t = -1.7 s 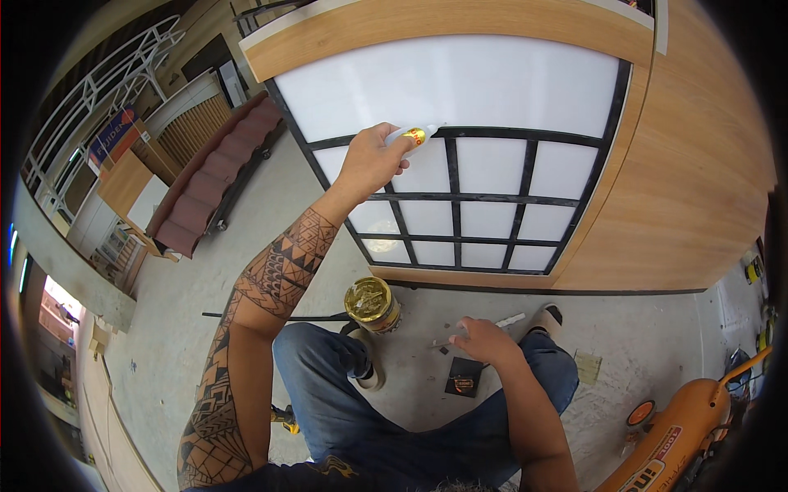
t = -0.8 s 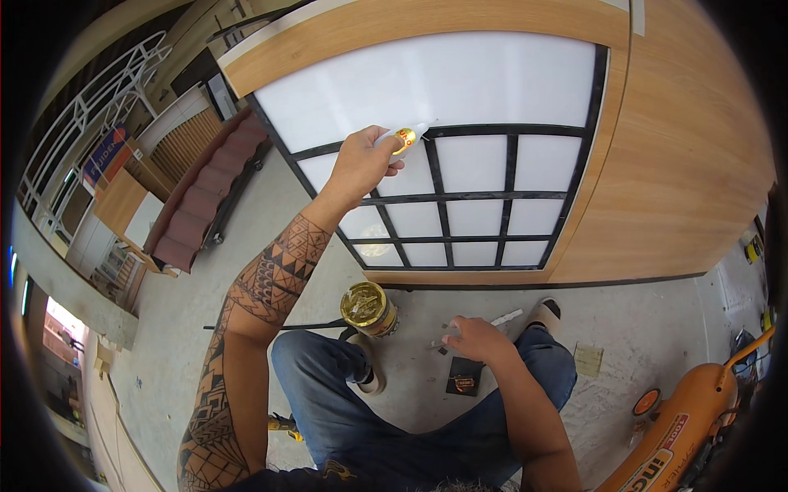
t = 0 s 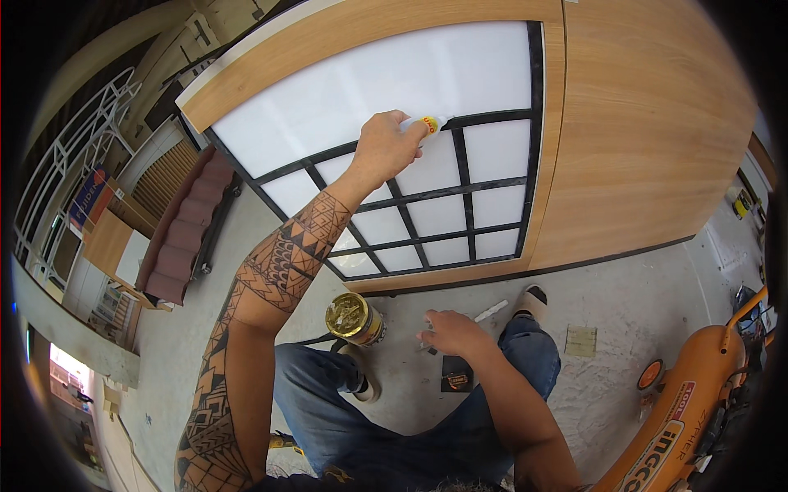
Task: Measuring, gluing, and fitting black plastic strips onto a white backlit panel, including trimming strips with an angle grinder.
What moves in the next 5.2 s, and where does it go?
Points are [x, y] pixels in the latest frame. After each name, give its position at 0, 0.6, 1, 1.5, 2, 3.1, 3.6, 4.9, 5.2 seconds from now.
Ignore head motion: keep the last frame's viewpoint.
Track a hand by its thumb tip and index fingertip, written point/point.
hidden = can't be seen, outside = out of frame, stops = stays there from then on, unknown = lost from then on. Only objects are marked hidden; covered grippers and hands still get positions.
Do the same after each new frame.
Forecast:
small white glue bottle with yellow label: [424, 125] [426, 122] [425, 124] [419, 264] [406, 361] [409, 373] [409, 373] hidden hidden
long black plastic strip: [308, 342] [308, 342] [308, 342] [308, 342] [308, 342] [308, 342] [250, 331] [218, 329] [204, 336]
left hand: [422, 124]/[412, 131] [425, 121]/[408, 120] [421, 125]/[416, 132] [424, 268]/[423, 260] [413, 364]/[405, 360] [389, 396]/[390, 394] [312, 353]/[310, 348] [301, 336]/[285, 308] [288, 334]/[267, 308]
right hand: [420, 335]/[432, 322] [421, 334]/[432, 320] [422, 334]/[432, 319] [430, 339]/[439, 324] [430, 338]/[439, 323] [433, 345]/[439, 332] [445, 343]/[448, 332] [321, 287]/[323, 266] [292, 285]/[293, 272]

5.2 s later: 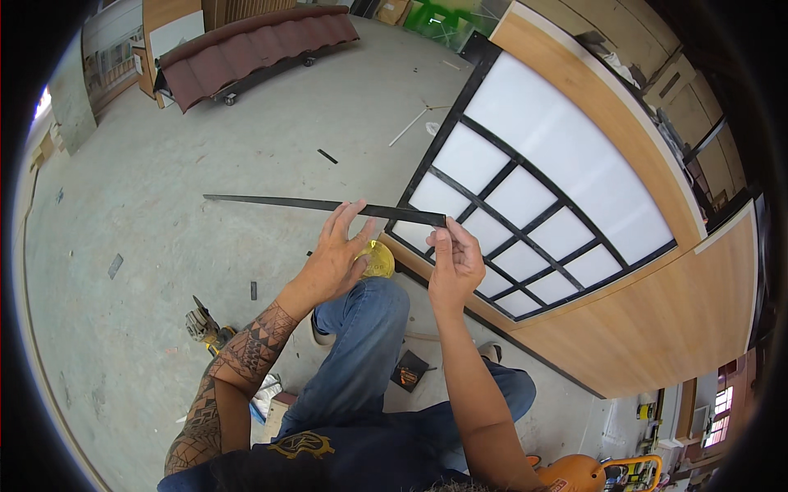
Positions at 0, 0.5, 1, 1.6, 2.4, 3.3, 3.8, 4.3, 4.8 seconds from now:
long black plastic strip: [323, 205] [310, 205] [327, 192] [256, 190] [270, 231] [272, 233] [274, 232] [276, 235] [280, 236]
yellow cordless angle grinder: [211, 331] [211, 331] [211, 331] [206, 330] [189, 354] [209, 349] stops
left hand: [363, 258]/[375, 221] [365, 255]/[373, 220] [281, 371]/[278, 361] [229, 332]/[218, 329] [215, 372]/[196, 367] [226, 369]/[207, 368] stops
right hand: [440, 232]/[446, 222] [419, 220]/[431, 207] [505, 206]/[506, 192] [291, 226]/[269, 196] [215, 305]/[209, 297] [206, 305]/[208, 308] stops

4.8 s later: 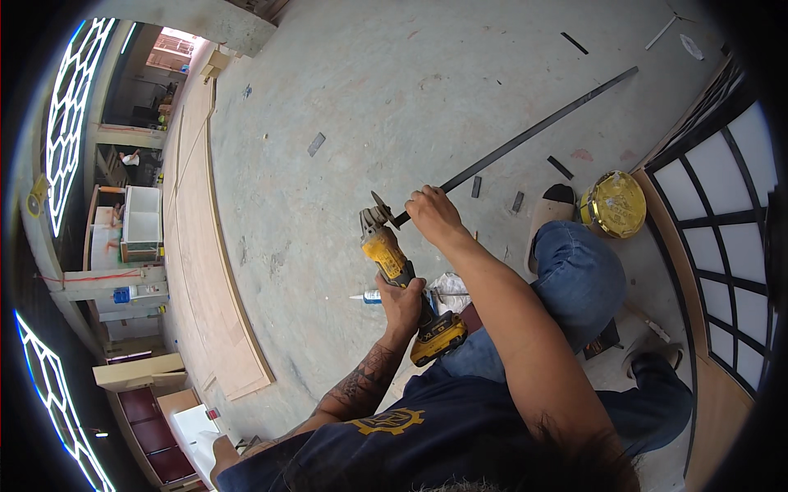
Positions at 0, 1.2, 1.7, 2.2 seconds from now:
long black plastic strip: [517, 140] [565, 143] [650, 175] [691, 207]
yellow cordless angle grinder: [398, 273] [392, 234] [424, 236] [409, 237]
left hand: [418, 280]/[396, 269] [407, 237]/[384, 231] [441, 236]/[423, 223] [421, 239]/[409, 232]
right hand: [414, 209]/[415, 210] [475, 206]/[496, 190] unknown

